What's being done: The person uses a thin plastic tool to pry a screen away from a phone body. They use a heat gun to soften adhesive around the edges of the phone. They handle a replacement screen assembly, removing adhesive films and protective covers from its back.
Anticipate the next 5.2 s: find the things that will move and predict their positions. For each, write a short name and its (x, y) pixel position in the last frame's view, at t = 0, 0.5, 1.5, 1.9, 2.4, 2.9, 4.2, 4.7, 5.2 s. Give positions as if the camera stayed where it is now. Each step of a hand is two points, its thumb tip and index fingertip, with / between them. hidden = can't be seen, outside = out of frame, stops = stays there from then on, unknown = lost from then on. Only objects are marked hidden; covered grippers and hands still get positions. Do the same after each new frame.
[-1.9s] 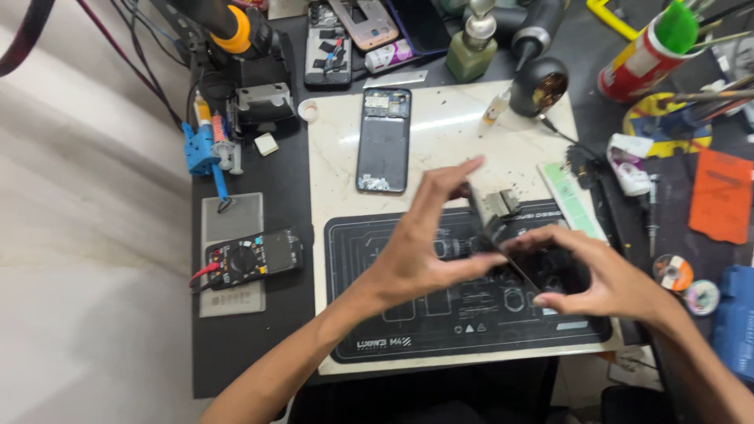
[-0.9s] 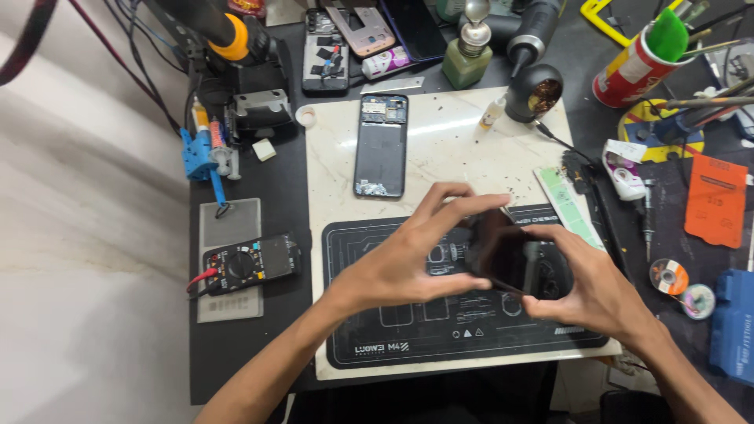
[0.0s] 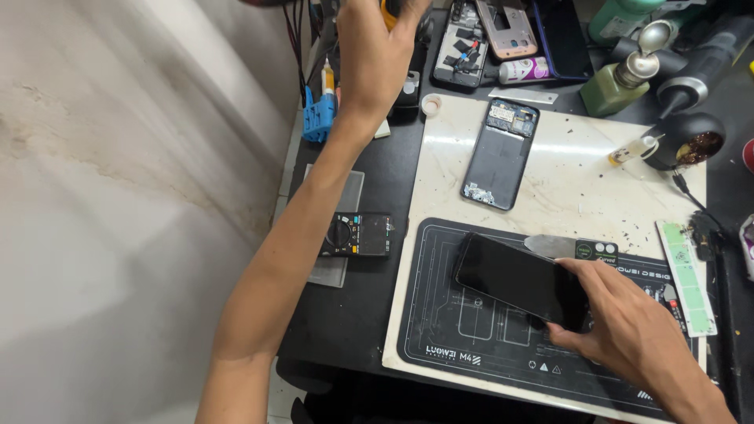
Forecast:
black and orange heat gun: (392, 12) (421, 43) (501, 128) (509, 135) (495, 141) (474, 147) (458, 180) (463, 184) (463, 176)
phone screen with orange flex cable: (524, 281) (530, 282) (558, 284) (557, 284) (555, 283) (557, 286) (566, 277) stops
black phone body with metal midframe: (523, 285) (529, 285) (557, 283) (556, 284) (554, 283) (556, 286) (565, 280) stops
left hand: outside outside (510, 155)/(498, 125) (518, 162)/(508, 132) (498, 168)/(496, 129) (462, 170)/(487, 127) (439, 205)/(467, 145) (445, 207)/(473, 146) (446, 204)/(471, 141)
right hand: (548, 332)/(563, 261) (559, 331)/(576, 261) (582, 337)/(599, 258) (582, 337)/(598, 258) (582, 336)/(597, 256) (579, 336)/(599, 259) (587, 325)/(594, 247) (593, 321)/(590, 243) (593, 322)/(587, 242)

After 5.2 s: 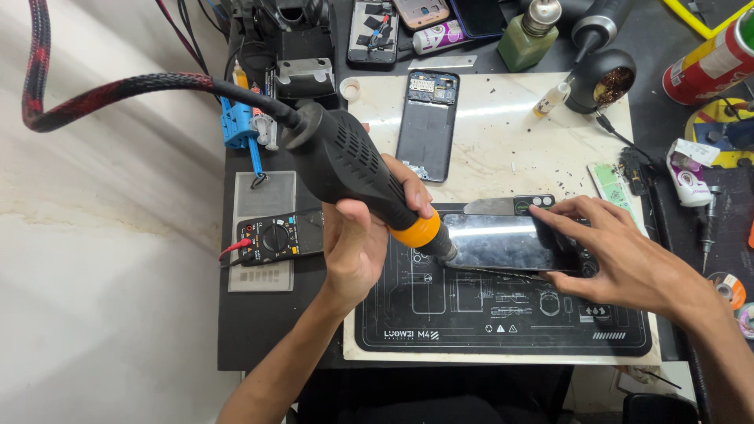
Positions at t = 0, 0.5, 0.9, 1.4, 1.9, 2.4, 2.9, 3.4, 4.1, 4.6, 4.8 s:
black and orange heat gun: (357, 172) (357, 168) (297, 126) outside outside outside outside stops
phone screen with orange flex cable: (509, 243) (512, 243) (510, 247) (502, 246) (501, 244) (502, 242) (503, 236) (518, 242) (520, 231) (567, 201) (606, 188)
black phone body with metal midframe: (508, 249) (511, 249) (509, 252) (501, 251) (499, 246) (501, 246) (504, 239) (521, 245) (513, 230) (504, 222) (505, 219)
left hand: (342, 204)/(366, 131) (345, 201)/(368, 126) (287, 162)/(298, 80) outside outside outside (484, 217)/(493, 159) (478, 284)/(509, 204) (482, 272)/(476, 159) (481, 264)/(476, 158) (480, 258)/(469, 155)
right hand: (543, 284)/(529, 206) (544, 281)/(529, 207) (543, 285)/(527, 213) (539, 283)/(527, 215) (542, 284)/(534, 216) (537, 283)/(536, 213) (534, 279)/(536, 200) (526, 283)/(539, 195) (557, 282)/(543, 214) (597, 265)/(583, 198) (637, 252)/(607, 187)

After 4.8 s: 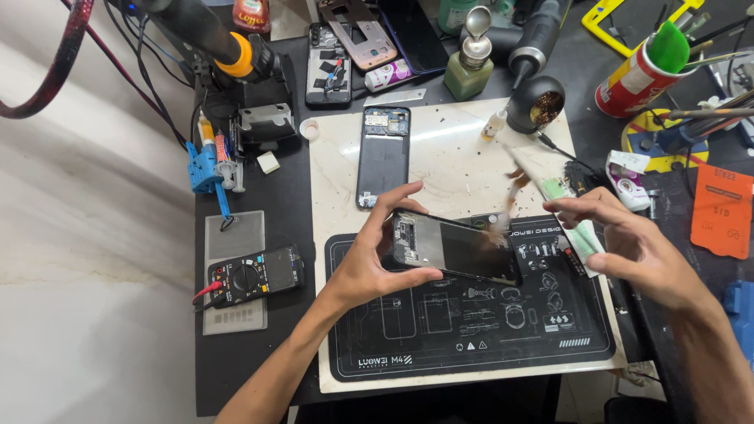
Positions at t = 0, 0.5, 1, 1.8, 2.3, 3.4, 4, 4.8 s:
phone screen with orange flex cable: (554, 206) (614, 180) (530, 210) (479, 229) (449, 237) (455, 242) (452, 244) (454, 253)
black phone body with metal midframe: (455, 249) (477, 283) stops
left hand: (440, 285)/(421, 187) (457, 318)/(469, 250) (442, 324)/(462, 254) (412, 214)/(434, 223) (449, 246)/(459, 238) (454, 256)/(464, 252) (446, 256)/(457, 248) (451, 267)/(463, 248)
right hand: (586, 267)/(557, 205) (678, 231)/(581, 216) (569, 235)/(529, 205) (536, 256)/(527, 234) (512, 276)/(505, 260) (527, 259)/(528, 271) (579, 235)/(565, 255) (522, 294)/(510, 279)

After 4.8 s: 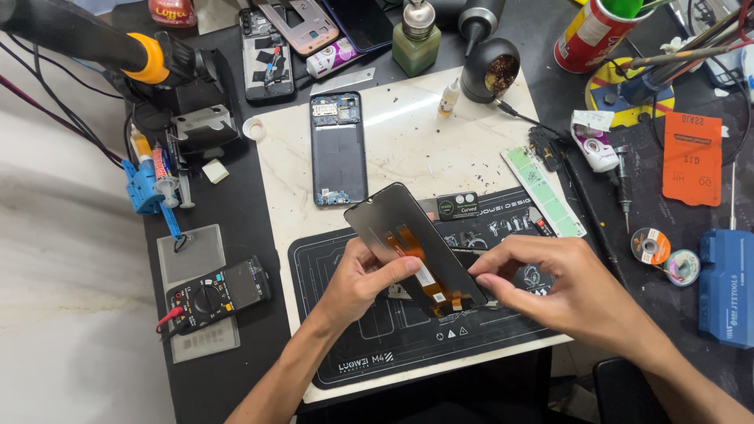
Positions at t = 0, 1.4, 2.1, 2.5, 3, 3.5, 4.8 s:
left hand: (413, 265)/(426, 242) (421, 261)/(432, 244) (417, 265)/(431, 236) (417, 267)/(431, 226) (419, 269)/(432, 229) (417, 267)/(430, 229) (405, 251)/(415, 218)
right hand: (488, 286)/(475, 271) (487, 277)/(500, 266) (524, 243)/(526, 249) (536, 229)/(536, 237) (568, 209)/(562, 215) (606, 198)/(596, 207) (521, 212)/(518, 195)

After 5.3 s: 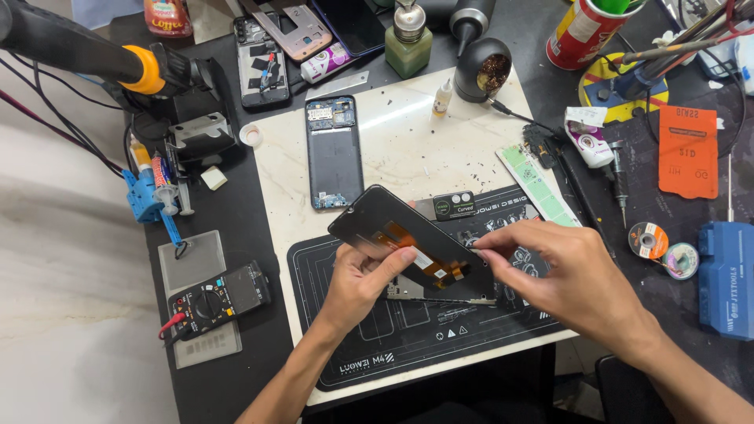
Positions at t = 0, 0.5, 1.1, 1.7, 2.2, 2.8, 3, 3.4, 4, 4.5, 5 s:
phone screen with orange flex cable: (410, 241) (413, 246) (415, 246) (410, 244) (414, 248) (407, 239) (404, 237) (402, 236) (400, 234) (403, 241) (443, 289)
left hand: (408, 256)/(417, 239) (417, 261)/(420, 236) (421, 261)/(425, 252) (414, 258)/(413, 223) (420, 263)/(423, 235) (413, 255)/(418, 247) (408, 254)/(411, 220) (399, 252)/(402, 211) (393, 249)/(397, 216) (407, 260)/(414, 248) (437, 304)/(449, 278)
right hand: (485, 260)/(478, 242) (486, 264)/(482, 248) (478, 265)/(494, 258) (488, 258)/(482, 240) (484, 270)/(482, 254) (478, 263)/(493, 256) (480, 262)/(493, 258) (482, 264)/(495, 259) (511, 227)/(519, 233) (490, 270)/(483, 250) (482, 269)/(472, 251)

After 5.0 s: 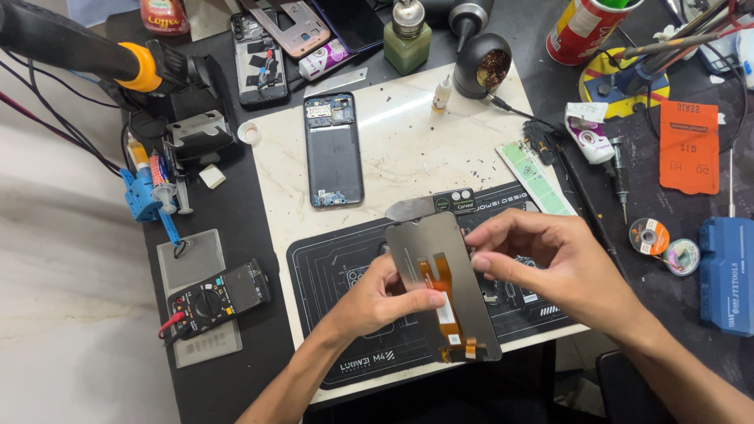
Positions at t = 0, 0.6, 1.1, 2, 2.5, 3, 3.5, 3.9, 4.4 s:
phone screen with orange flex cable: (443, 286) (447, 292) (448, 315) (446, 319) (438, 302) (440, 303) (440, 310) (440, 308) (437, 314)
left hand: (437, 302)/(449, 275) (450, 309)/(455, 288) (437, 322)/(453, 292) (438, 327)/(454, 305) (439, 303)/(448, 281) (441, 306)/(447, 286) (442, 312)/(449, 292) (444, 308)/(451, 291) (438, 314)/(446, 298)
right hand: (482, 266)/(472, 248) (481, 245)/(481, 238) (489, 253)/(494, 250) (499, 218)/(514, 241) (490, 251)/(484, 248) (488, 252)/(489, 252) (487, 264)/(500, 260) (487, 258)/(504, 253) (507, 252)/(517, 249)

